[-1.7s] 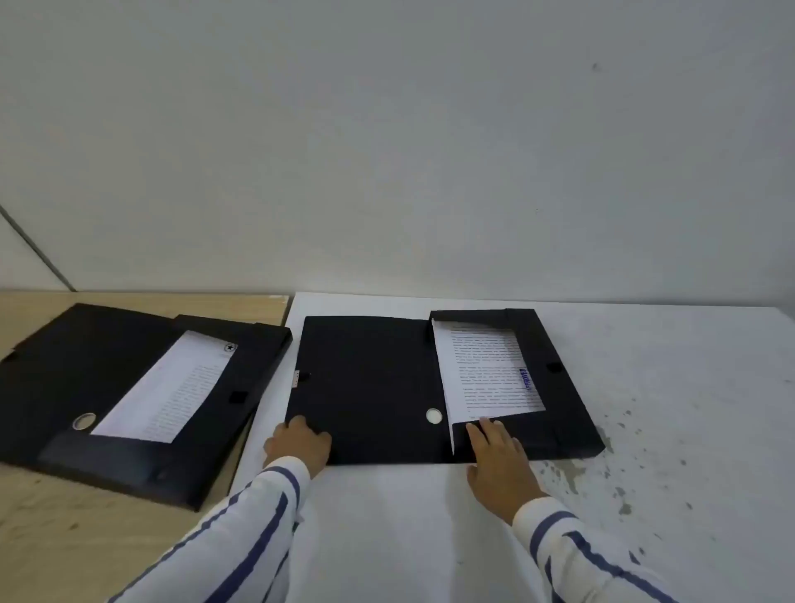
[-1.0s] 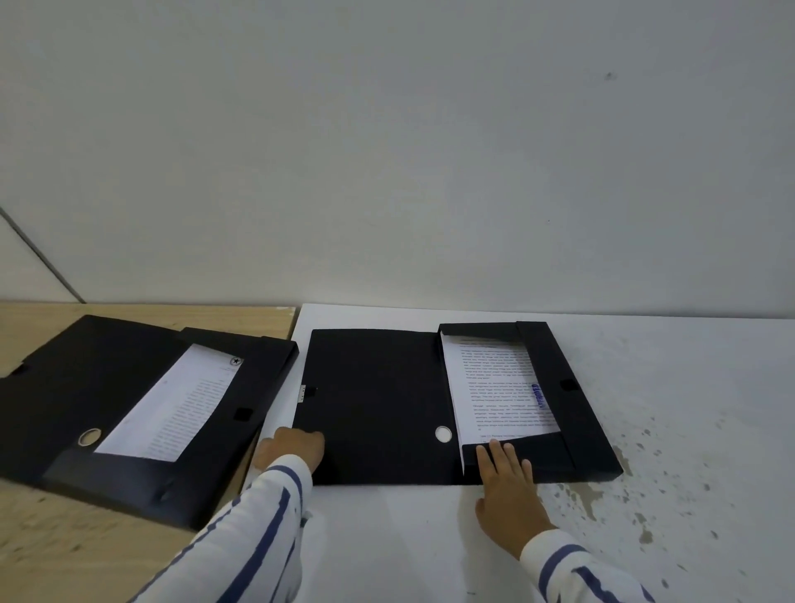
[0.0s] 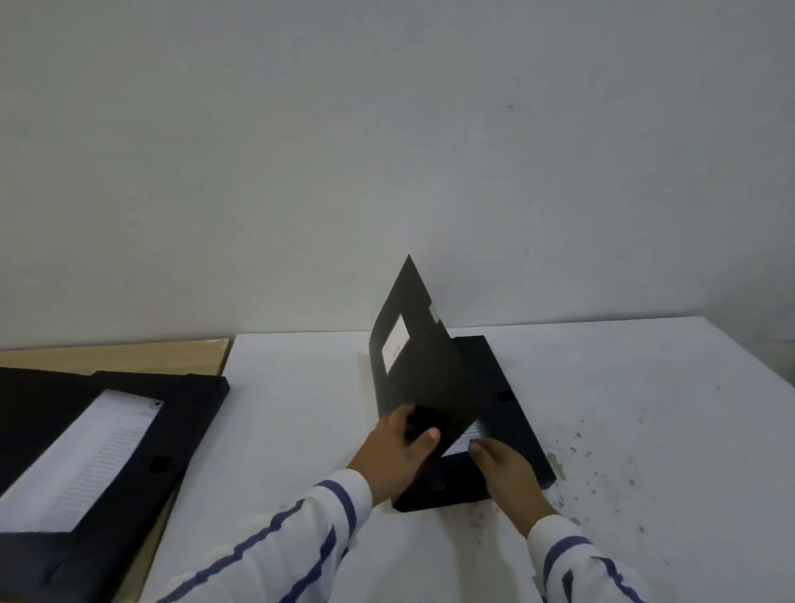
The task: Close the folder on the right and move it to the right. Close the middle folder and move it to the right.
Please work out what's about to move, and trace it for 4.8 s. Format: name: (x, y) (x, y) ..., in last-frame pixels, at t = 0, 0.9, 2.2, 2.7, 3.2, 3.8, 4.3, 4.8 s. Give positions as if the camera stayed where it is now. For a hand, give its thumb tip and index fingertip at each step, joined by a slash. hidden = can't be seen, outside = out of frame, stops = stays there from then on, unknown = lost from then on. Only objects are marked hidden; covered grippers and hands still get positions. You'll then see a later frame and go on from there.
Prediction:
black box folder with white label: (441, 404) (458, 415) (462, 381) stops
black box folder with white label: (87, 466) (87, 466) (87, 466) (87, 466) (87, 466) (87, 466) (105, 461) (104, 467)
left hand: (437, 427)/(419, 406) (444, 444)/(399, 412) (405, 423)/(374, 404) (214, 520)/(191, 489) outside outside outside outside
right hand: (471, 445)/(467, 442) (521, 441)/(525, 420) (462, 419)/(461, 392) (237, 525)/(238, 484) outside outside outside outside

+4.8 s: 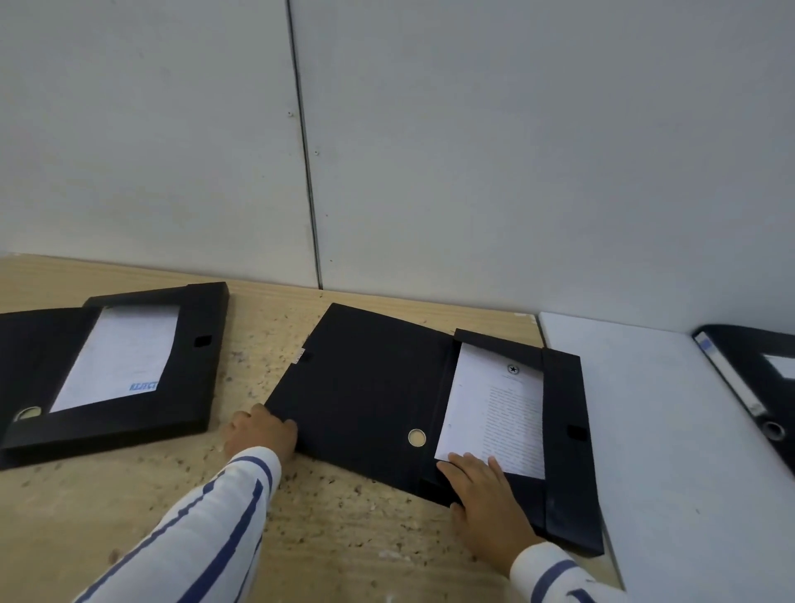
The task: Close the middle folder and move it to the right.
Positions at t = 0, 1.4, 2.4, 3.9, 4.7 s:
black box folder with white label: (472, 416) (525, 418) (528, 429) (726, 383) (756, 411)
left hand: (285, 421)/(261, 421) (549, 434)/(520, 402) (489, 449)/(460, 399) (667, 409)/(623, 374) (513, 436)/(479, 399)
right hand: (454, 491)/(437, 451) (618, 416)/(577, 411) (587, 487)/(585, 466) (750, 430)/(758, 408) (553, 455)/(538, 417)

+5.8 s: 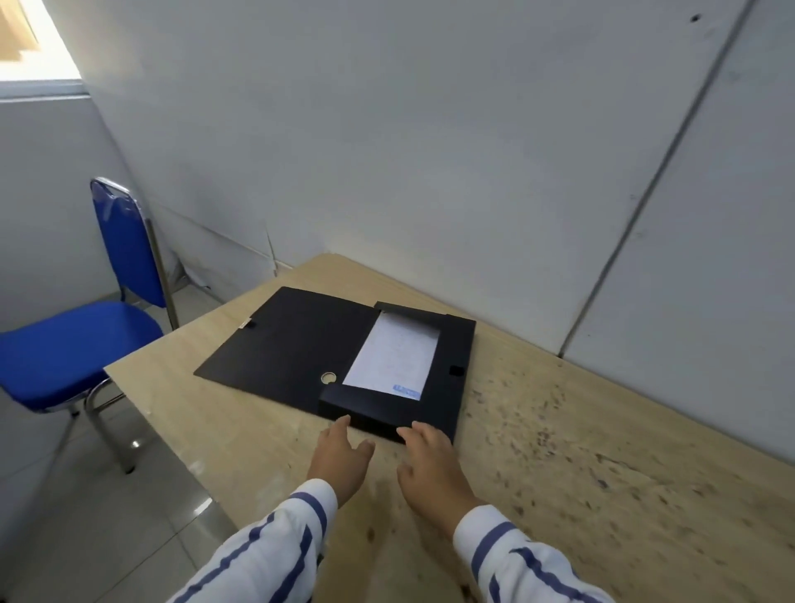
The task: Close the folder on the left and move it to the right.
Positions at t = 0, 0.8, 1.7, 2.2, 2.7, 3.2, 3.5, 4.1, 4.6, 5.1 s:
black box folder with white label: (370, 357) (376, 363) (411, 362) (412, 374) (412, 376) (426, 383) (489, 413) (766, 553) outside outside
left hand: (369, 436)/(346, 412) (265, 367)/(246, 383) (381, 386)/(399, 364) (388, 417)/(404, 394) (370, 388)/(360, 358) (378, 393)/(370, 375) (439, 419)/(433, 390) (738, 584)/(698, 518) outside outside
right hand: (401, 458)/(399, 422) (370, 420)/(373, 392) (466, 368)/(460, 359) (470, 393)/(460, 383) (432, 415)/(461, 399) (450, 441)/(471, 416) (521, 493)/(538, 463) outside outside outside

